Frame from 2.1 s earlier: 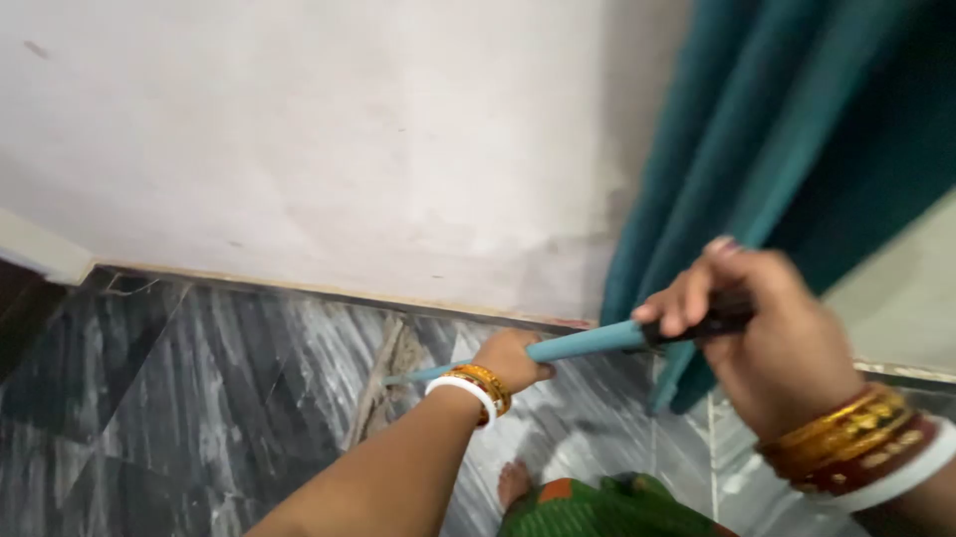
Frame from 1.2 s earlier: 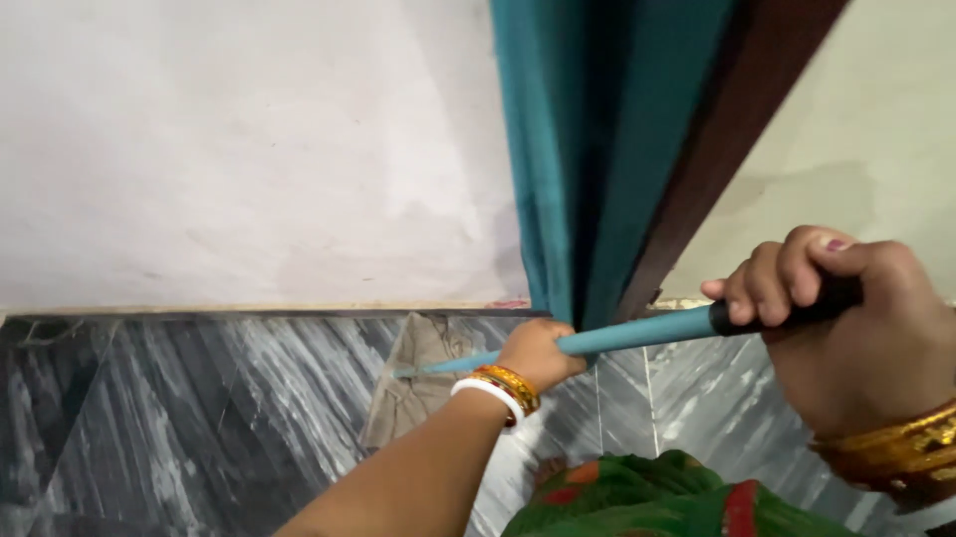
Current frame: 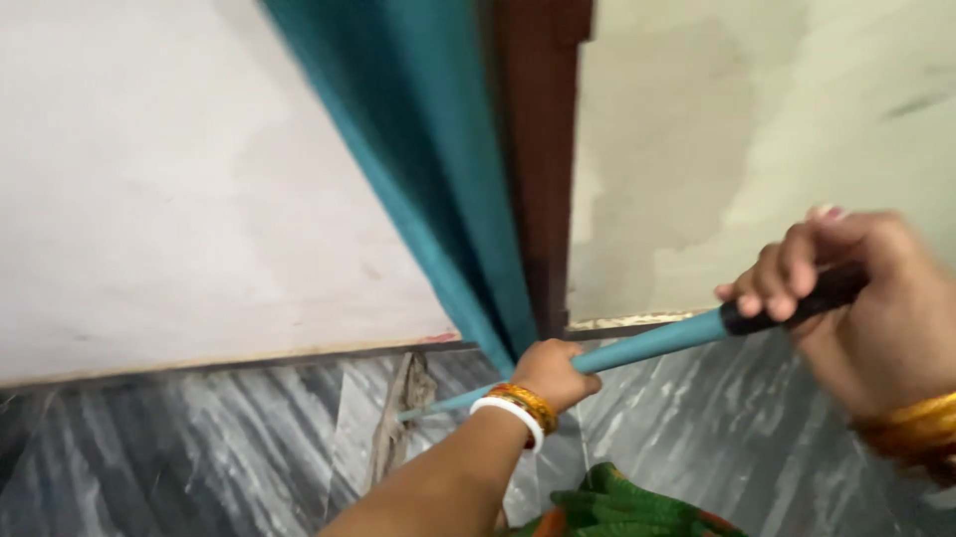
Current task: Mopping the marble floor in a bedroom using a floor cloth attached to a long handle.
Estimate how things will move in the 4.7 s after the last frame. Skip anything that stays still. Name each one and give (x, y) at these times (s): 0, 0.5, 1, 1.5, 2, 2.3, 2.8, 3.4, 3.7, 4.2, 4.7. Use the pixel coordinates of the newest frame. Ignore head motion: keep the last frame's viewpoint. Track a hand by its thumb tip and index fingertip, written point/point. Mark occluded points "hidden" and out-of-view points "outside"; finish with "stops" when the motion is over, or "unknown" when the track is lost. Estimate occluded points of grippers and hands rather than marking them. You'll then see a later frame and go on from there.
teal long-handled floor wiper: (575, 365) (625, 367) (445, 396) (460, 398) (709, 422) (736, 434) (577, 427) (493, 410) (579, 417) (644, 431) (474, 427)
grey-beige floor cloth: (400, 418) (440, 423) (299, 429) (297, 426) (485, 446) (500, 466) (389, 479) (335, 435) (408, 425) (469, 450) (322, 483)
left hand: (597, 383)/(587, 376) (643, 376)/(643, 374) (477, 402)/(473, 396) (489, 409)/(486, 402) (715, 444)/(700, 432) (746, 455)/(735, 442) (602, 423)/(602, 419) (520, 419)/(517, 406) (590, 436)/(583, 424) (661, 449)/(656, 437) (509, 428)/(503, 417)
right hand: (828, 216)/(810, 284) (952, 218)/(939, 286) (608, 331)/(603, 365) (637, 314)/(629, 358) outside outside (933, 334)/(892, 390) (695, 323)/(682, 377) (872, 324)/(854, 385) outside (656, 304)/(646, 351)

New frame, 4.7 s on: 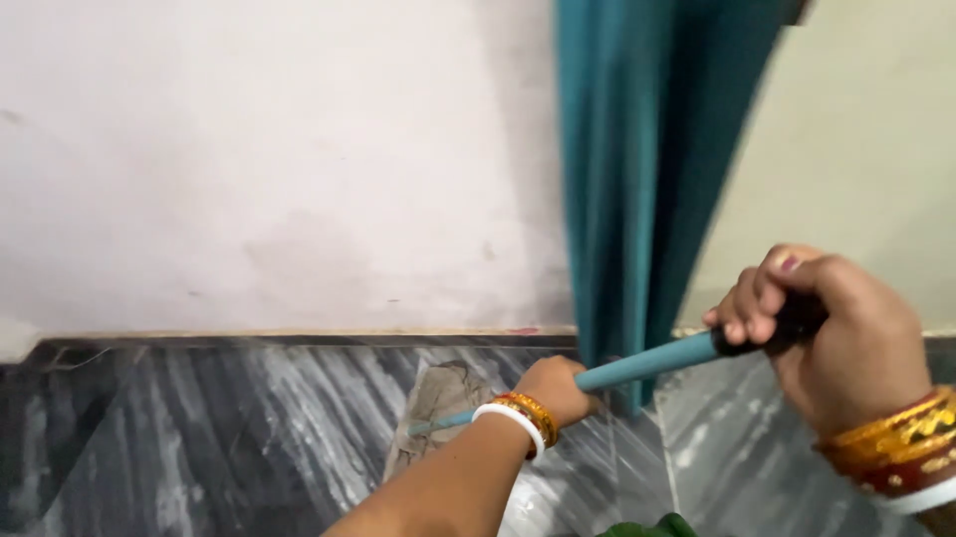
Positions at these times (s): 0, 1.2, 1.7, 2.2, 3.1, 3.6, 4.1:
teal long-handled floor wiper: (577, 383) (314, 343) (224, 299) (144, 291) outside outside outside
grey-beige floor cloth: (436, 415) (203, 415) (105, 395) (27, 379) outside outside outside
left hand: (597, 403)/(589, 395) (356, 343)/(357, 334) (275, 303)/(282, 301) (203, 299)/(210, 298) (62, 299)/(69, 302) outside outside
right hand: (791, 251)/(779, 293) (341, 275)/(360, 309) (221, 203)/(237, 238) (130, 202)/(139, 230) outside outside outside

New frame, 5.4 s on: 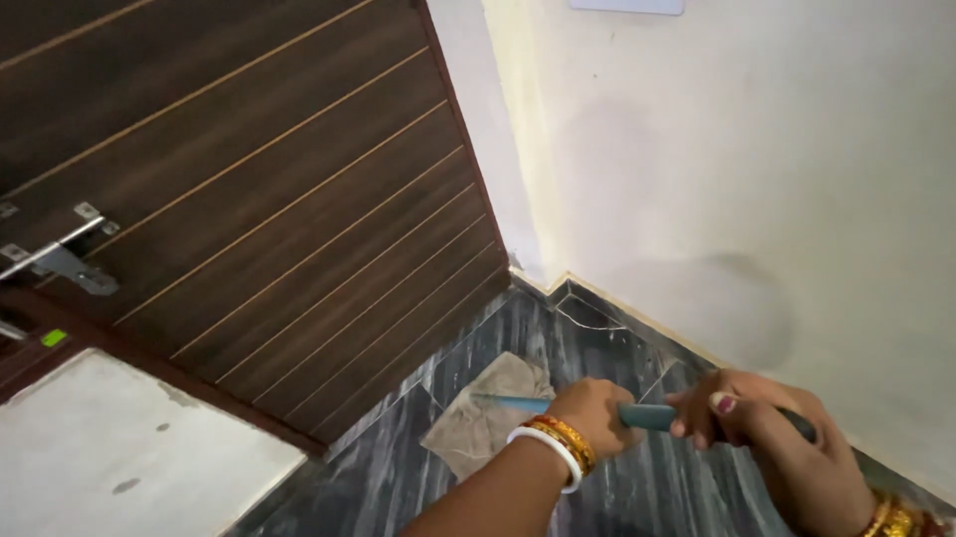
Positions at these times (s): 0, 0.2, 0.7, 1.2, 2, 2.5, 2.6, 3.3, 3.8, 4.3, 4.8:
teal long-handled floor wiper: (615, 413) (571, 398) (520, 448) outside outside outside outside outside outside outside outside
grey-beige floor cloth: (485, 415) (449, 396) (409, 422) outside (389, 504) (356, 472) (372, 484) outside outside (419, 517) outside
left hand: (637, 429)/(628, 424) (592, 416)/(587, 410) (543, 460)/(537, 449) outside outside outside outside outside outside outside outside
right hand: (729, 393)/(728, 432) (666, 383)/(649, 415) (583, 458)/(576, 492) outside outside outside outside unknown

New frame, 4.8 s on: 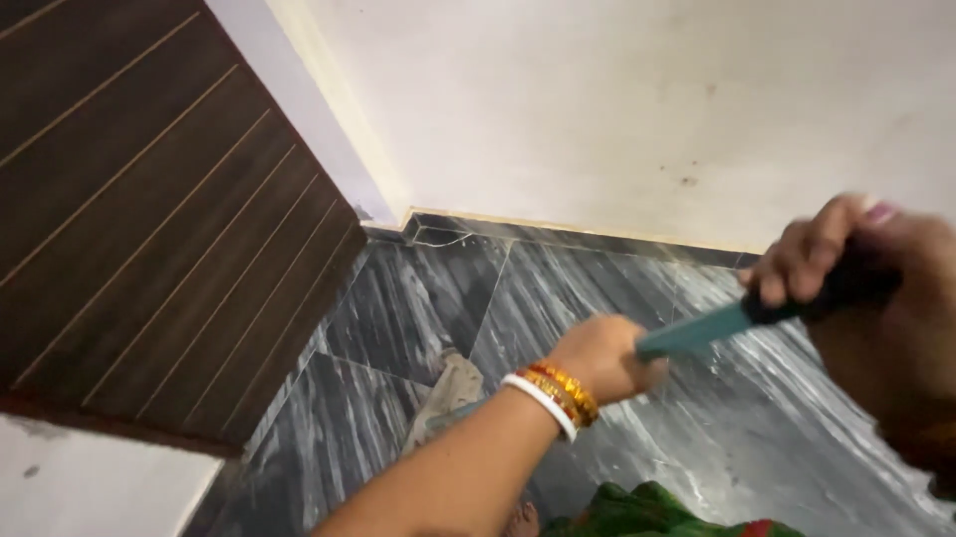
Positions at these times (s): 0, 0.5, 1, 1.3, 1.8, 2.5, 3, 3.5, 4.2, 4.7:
teal long-handled floor wiper: (635, 349) (687, 338) (721, 329) (769, 352) (803, 316) (744, 326) (751, 346) (746, 362) (761, 336) (761, 330)
grey-beige floor cloth: (445, 400) (501, 408) (488, 417) (540, 427) (498, 407) (522, 372) (514, 382) (513, 419) (476, 392) (450, 406)
left hand: (661, 371)/(641, 377) (694, 372)/(677, 329) (641, 381)/(635, 360) (683, 409)/(682, 375) (594, 410)/(582, 396) (554, 434)/(523, 375) (484, 380)/(483, 385) (518, 386)/(492, 375) (482, 389)/(435, 313) (392, 422)/(397, 426)
right hand: (855, 212)/(828, 267) (915, 149)/(899, 222) (845, 239)/(805, 244) (823, 254)/(828, 308) outside (861, 206)/(870, 275) (828, 244)/(851, 305) (799, 270)/(823, 316) (891, 240)/(914, 284) (897, 239)/(933, 300)

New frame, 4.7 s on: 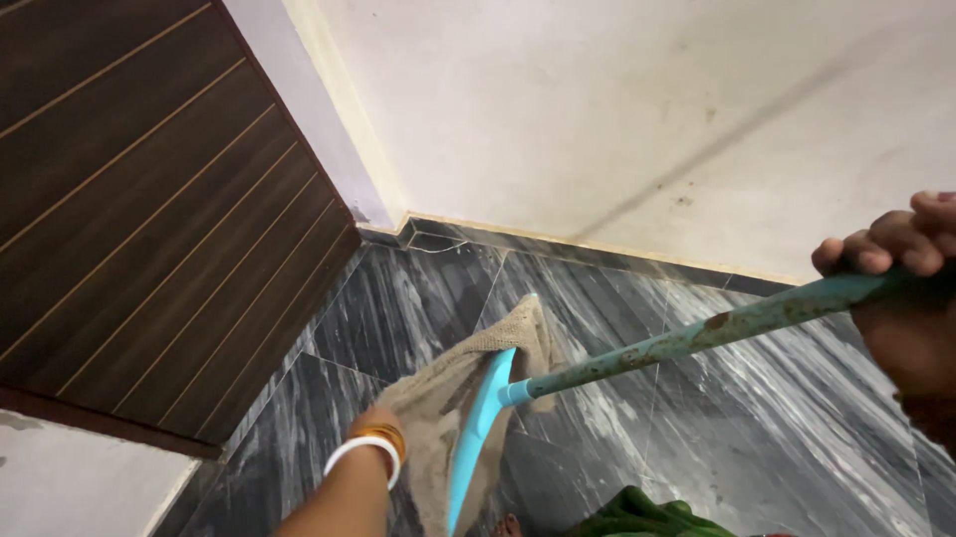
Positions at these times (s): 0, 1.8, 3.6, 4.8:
grey-beige floor cloth: (448, 395) (456, 372) (510, 309) (490, 341)
left hand: (389, 408)/(393, 414) (435, 357)/(444, 353) (448, 267)/(429, 246) (491, 271)/(466, 261)

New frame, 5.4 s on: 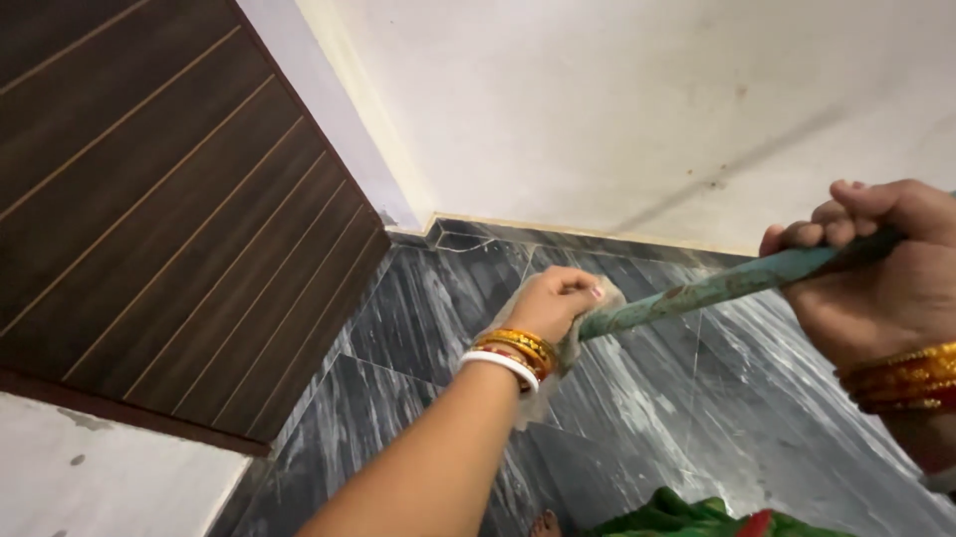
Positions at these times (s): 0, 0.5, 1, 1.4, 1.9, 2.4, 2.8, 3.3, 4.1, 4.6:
teal long-handled floor wiper: (769, 272) (748, 283) (731, 309) (753, 246) (743, 234) (735, 224) (699, 241) (643, 236) (484, 272) (443, 340)
grey-beige floor cloth: (556, 351) (485, 386) (465, 401) (492, 370) (519, 340) (557, 325) (529, 306) (437, 403) (363, 406) (297, 413)
left hand: (594, 290)/(597, 289) (497, 324)/(464, 293) (495, 257)/(489, 257) (489, 300)/(500, 274) (442, 402)/(441, 380) (575, 405)/(569, 391) (670, 315)/(652, 222) (488, 377)/(510, 345) (411, 356)/(432, 331) (441, 359)/(445, 340)
right hand: (856, 188)/(875, 220) (902, 171)/(931, 216) (868, 205)/(903, 246) (883, 143)/(926, 193) unknown

